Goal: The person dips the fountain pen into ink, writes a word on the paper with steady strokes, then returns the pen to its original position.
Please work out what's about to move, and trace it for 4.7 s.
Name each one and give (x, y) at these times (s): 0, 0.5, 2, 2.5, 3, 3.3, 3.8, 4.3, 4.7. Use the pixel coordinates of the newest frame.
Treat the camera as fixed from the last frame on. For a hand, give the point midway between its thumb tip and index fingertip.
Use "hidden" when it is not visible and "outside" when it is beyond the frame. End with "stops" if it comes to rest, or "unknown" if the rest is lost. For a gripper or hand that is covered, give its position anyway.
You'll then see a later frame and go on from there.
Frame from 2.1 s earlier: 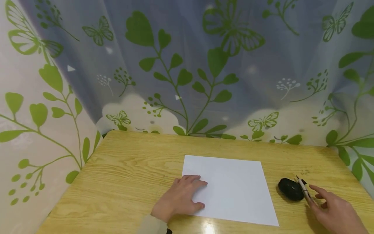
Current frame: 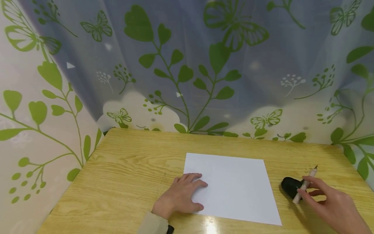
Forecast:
beige fountain pen: (306, 185) (302, 189) (316, 194) (315, 192) (314, 192) (314, 192) (317, 189) (298, 184) (280, 180)
left hand: (204, 192) (204, 192) (203, 191) (202, 191) (202, 194) (202, 194) (202, 194) (201, 193) (195, 190)
right hand: (295, 182) (297, 186) (294, 184) (292, 184) (292, 184) (292, 184) (294, 178) (276, 172) (261, 170)

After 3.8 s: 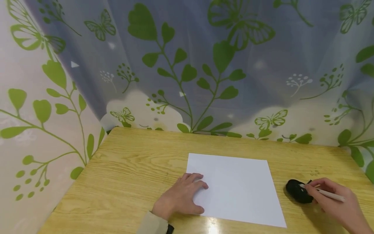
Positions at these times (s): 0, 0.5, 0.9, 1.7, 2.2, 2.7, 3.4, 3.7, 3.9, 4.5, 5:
beige fountain pen: (323, 192) (303, 187) (285, 182) (247, 172) (230, 168) (220, 166) (213, 165) stops
left hand: (204, 194) (203, 194) (197, 191) (197, 195) stops
right hand: (299, 181) (281, 174) (265, 171) (232, 167) (218, 165) (209, 164) (203, 164) stops

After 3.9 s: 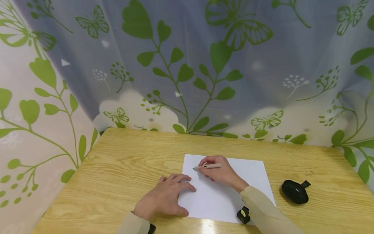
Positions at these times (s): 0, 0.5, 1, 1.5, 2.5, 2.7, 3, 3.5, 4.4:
beige fountain pen: (208, 166) (209, 166) (210, 167) (213, 168) (220, 168) (222, 168) (225, 169) (228, 169) (234, 170)
right hand: (199, 166) (200, 166) (201, 166) (204, 167) (211, 168) (212, 168) (215, 168) (218, 169) (224, 169)

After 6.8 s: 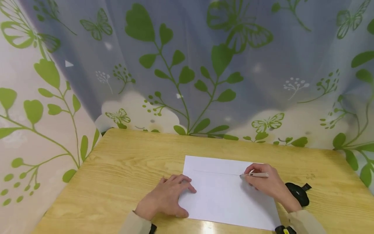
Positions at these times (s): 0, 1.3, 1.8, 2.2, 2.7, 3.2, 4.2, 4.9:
beige fountain pen: (255, 175) (264, 177) (266, 176) (269, 176) (272, 178) (263, 172) (242, 162) (241, 161)
right hand: (241, 174) (249, 175) (251, 175) (253, 176) (256, 176) (246, 167) (230, 160) (229, 159)

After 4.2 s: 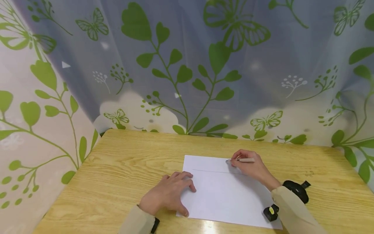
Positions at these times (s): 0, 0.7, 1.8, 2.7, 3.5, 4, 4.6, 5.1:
beige fountain pen: (241, 161) (241, 159) (241, 162) (240, 164) (239, 167) (238, 170) (237, 173) (234, 175)
right hand: (229, 159) (228, 158) (229, 160) (227, 164) (227, 167) (226, 170) (224, 173) (223, 175)

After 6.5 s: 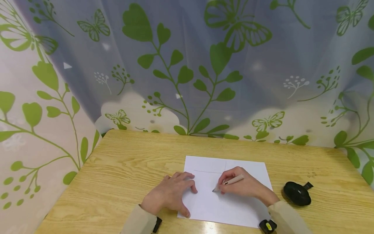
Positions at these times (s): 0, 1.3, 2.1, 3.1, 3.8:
beige fountain pen: (229, 183) (221, 189) (218, 192) (242, 174) (241, 173)
right hand: (217, 184) (210, 191) (207, 196) (229, 171) (227, 170)

